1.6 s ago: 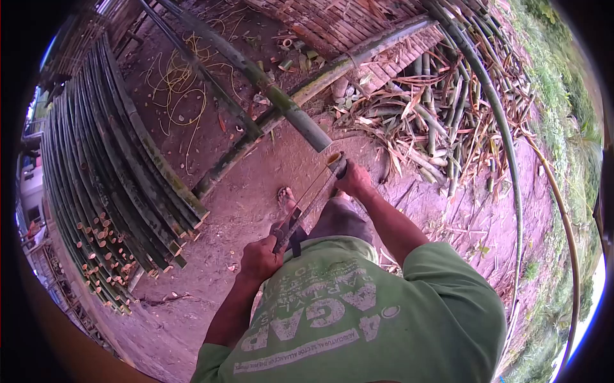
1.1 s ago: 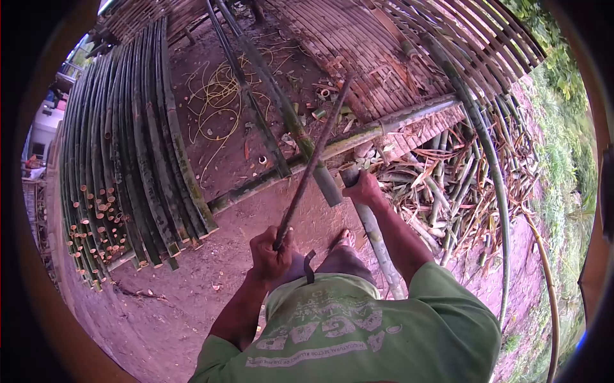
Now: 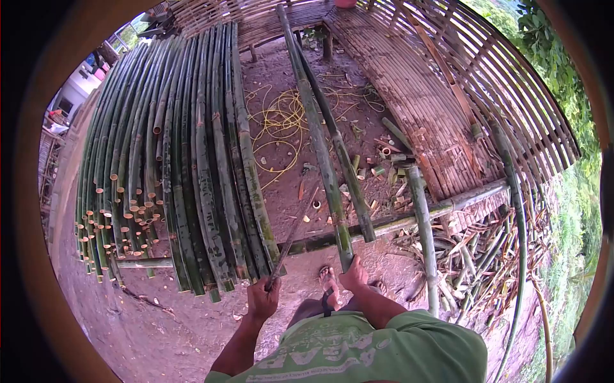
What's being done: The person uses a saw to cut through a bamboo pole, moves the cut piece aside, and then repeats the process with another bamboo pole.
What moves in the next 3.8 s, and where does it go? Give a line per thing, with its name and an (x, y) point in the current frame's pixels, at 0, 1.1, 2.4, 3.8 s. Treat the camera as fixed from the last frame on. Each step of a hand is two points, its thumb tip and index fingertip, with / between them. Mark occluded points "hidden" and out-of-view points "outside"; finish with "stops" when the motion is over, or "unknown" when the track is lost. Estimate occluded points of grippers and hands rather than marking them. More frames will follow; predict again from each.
bow saw with orange blade: (292, 235) (296, 223) (343, 219) (341, 206)
thick dark green bamboo pole: (314, 120) (209, 151) hidden hidden
mossy green bamboo pole: (425, 235) (425, 235) (383, 147) (364, 106)
left hand: (278, 280)/(274, 288) (297, 335)/(278, 337) (348, 281)/(340, 292) (342, 245)/(331, 246)
right hand: (341, 275)/(356, 258) (243, 291)/(232, 269) (414, 225)/(433, 201) (398, 210)/(409, 183)

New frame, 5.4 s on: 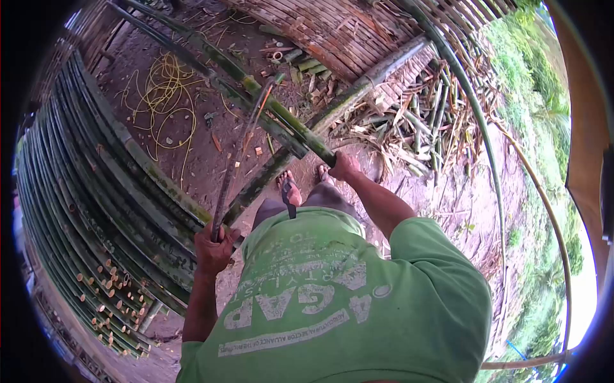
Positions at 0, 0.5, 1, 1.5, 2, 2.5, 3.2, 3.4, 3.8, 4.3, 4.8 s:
bow saw with orange blade: (239, 153) (312, 144) (298, 165) (329, 163) (333, 168) (333, 172) (335, 166) (337, 159) (332, 158) (313, 192) (326, 163)
mossy green bamboo pole: (267, 101) (256, 92) (253, 89) (268, 107) (274, 114) (272, 112) (261, 119) (260, 121) (256, 123) (258, 113) (262, 121)
left hand: (236, 230)/(223, 239) (277, 196)/(270, 197) (263, 209)/(260, 210) (293, 208)/(290, 208) (307, 209)/(303, 210) (307, 219)/(302, 219) (317, 195)/(312, 196) (320, 186)/(316, 185) (301, 200)/(298, 201) (293, 227)/(288, 227) (302, 196)/(298, 198)
right hand: (331, 170)/(336, 159) (320, 148)/(327, 154) (323, 147)/(327, 157) (338, 180)/(338, 175) (343, 175)/(341, 172) (339, 181)/(338, 176) (332, 190)/(331, 181) stops

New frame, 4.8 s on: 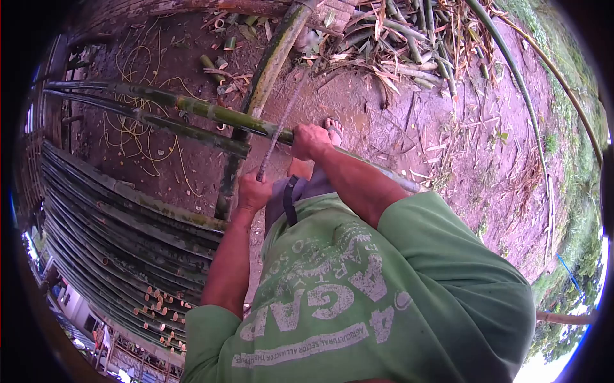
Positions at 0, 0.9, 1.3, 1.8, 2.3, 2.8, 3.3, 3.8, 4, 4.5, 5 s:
bow saw with orange blade: (282, 124) (265, 174) (281, 134) (281, 119) (286, 153) (282, 24) (188, 119) (192, 146) (190, 164) (178, 220) (193, 252)
mossy green bamboo pole: (203, 109) (198, 103) (195, 104) (138, 88) (138, 88) (138, 88) (138, 88) (138, 88) (138, 88) (138, 88) (97, 157)
short pale bamboo piece: hidden hidden hidden (375, 160) (483, 101) hidden hidden hidden hidden hidden hidden
long green bamboo pole: (520, 81) (520, 81) (520, 81) (520, 81) (520, 81) (520, 81) outside (351, 5) (290, 35) (188, 31) (205, 26)
left hand: (267, 175)/(264, 178) (252, 226)/(250, 222) (265, 192)/(263, 188) (274, 164)/(272, 161) (241, 211)/(238, 209) (276, 122)/(265, 130) (241, 170)/(239, 182) (242, 189)/(242, 200) (242, 203)/(243, 215) (230, 251)/(233, 261) (242, 273)/(245, 283)
right hand: (302, 147)/(301, 141) (299, 141)/(301, 136) (299, 143)/(300, 137) (329, 146)/(330, 138) (479, 115)/(486, 110) unknown

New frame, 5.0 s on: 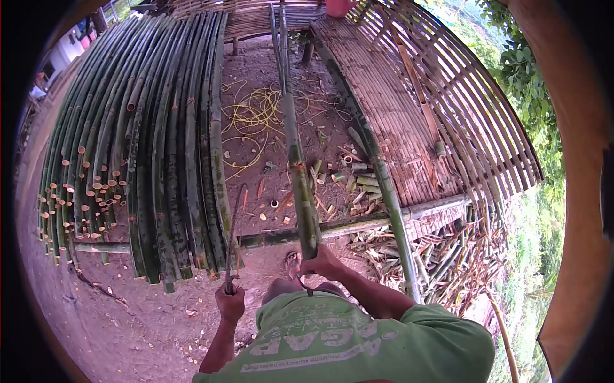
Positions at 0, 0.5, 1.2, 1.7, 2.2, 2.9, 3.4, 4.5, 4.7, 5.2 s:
bow saw with orange blade: (235, 235) (225, 271) (210, 226) (277, 216) (301, 214) (321, 206) (328, 198) (315, 209) stops
mossy green bamboo pole: (291, 120) (278, 142) (212, 121) (215, 131) stops
long green bamboo pole: (379, 168) (379, 168) (379, 168) (376, 164) (377, 181) (366, 121) (341, 133) (345, 146) (344, 146) (335, 153)
left hand: (240, 287)/(234, 294) (238, 324)/(232, 331) (234, 302)/(229, 314) (270, 259)/(268, 258) (294, 256)/(287, 257) (325, 249)/(319, 251) (332, 238)/(324, 238) (322, 242)/(312, 243) (323, 240)/(313, 241) (316, 241)/(307, 240)
right hand: (301, 266)/(304, 257) (301, 292)/(313, 272) (233, 271)/(233, 253) (398, 277)/(417, 261) (401, 285)/(410, 274) (404, 212)/(417, 195) (382, 309)/(382, 305) (379, 299)/(385, 290) (376, 300)/(383, 293) (361, 288)/(368, 285)

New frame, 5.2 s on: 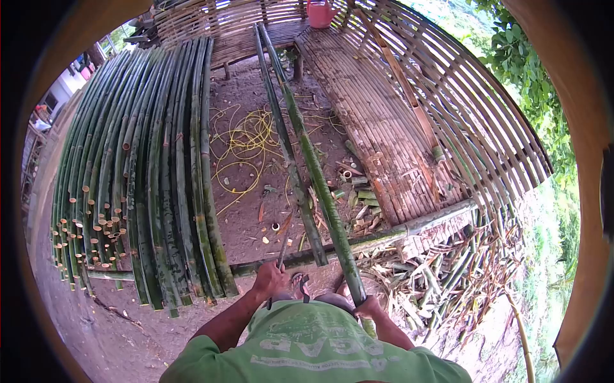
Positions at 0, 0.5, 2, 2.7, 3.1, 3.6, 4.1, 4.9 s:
bow saw with orange blade: (286, 239) (307, 240) (358, 281) (350, 310) (364, 304) (351, 310) (369, 298) (346, 314)
long green bamboo pole: (317, 177) (333, 214) (349, 231) (380, 266) (388, 276) (380, 264) (382, 264) (375, 259)
left hand: (292, 274)/(283, 272) (280, 286)/(260, 283) (327, 298)/(320, 299) (318, 331)/(309, 330) (342, 321)/(331, 322) (326, 330)/(316, 332) (346, 316)/(338, 317) (325, 335)/(317, 333)
right hand: (355, 312)/(363, 308) (351, 308)/(360, 303) (353, 330)/(359, 323) (351, 338)/(354, 329) (350, 321)/(358, 312) (347, 309)/(349, 304) (344, 310)/(349, 306) (339, 311)/(347, 307)

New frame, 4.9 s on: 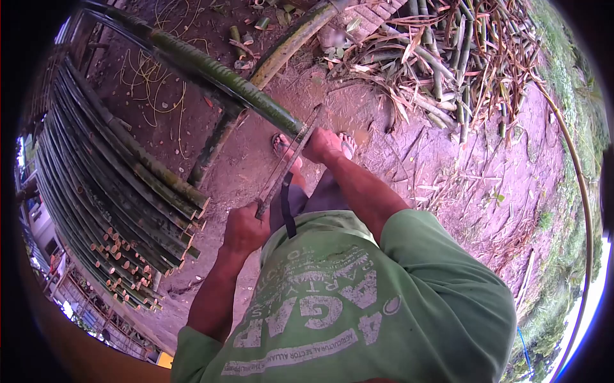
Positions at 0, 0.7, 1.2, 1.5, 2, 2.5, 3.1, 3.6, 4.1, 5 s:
bow saw with orange blade: (291, 161) (288, 170) (300, 141) (306, 135) (310, 122) (276, 172) (300, 136) (300, 131) (269, 214) (225, 250)
long green bamboo pole: (219, 74) (214, 73) (210, 71) (215, 71) (218, 76) (213, 74) (216, 76) (214, 77) (192, 46) (144, 83)
light green bamboo section: hidden hidden hidden hidden hidden hidden hidden hidden (343, 87) (302, 75)
left hand: (272, 208)/(264, 209) (265, 217)/(258, 219) (288, 163)/(283, 162) (286, 174)/(279, 169) (294, 154)/(288, 157) (258, 211)/(253, 213) (285, 169)/(278, 170) (291, 158)/(283, 161) (258, 250)/(253, 251) (236, 292)/(238, 299)
right hand: (303, 152)/(315, 141) (308, 150)/(313, 143) (308, 153)/(314, 142) (309, 150)/(315, 142) (308, 152)/(316, 141) (307, 151)/(315, 140) (309, 150)/(315, 140) (313, 154)/(321, 140) (296, 62)/(315, 45) (241, 184)/(244, 159)

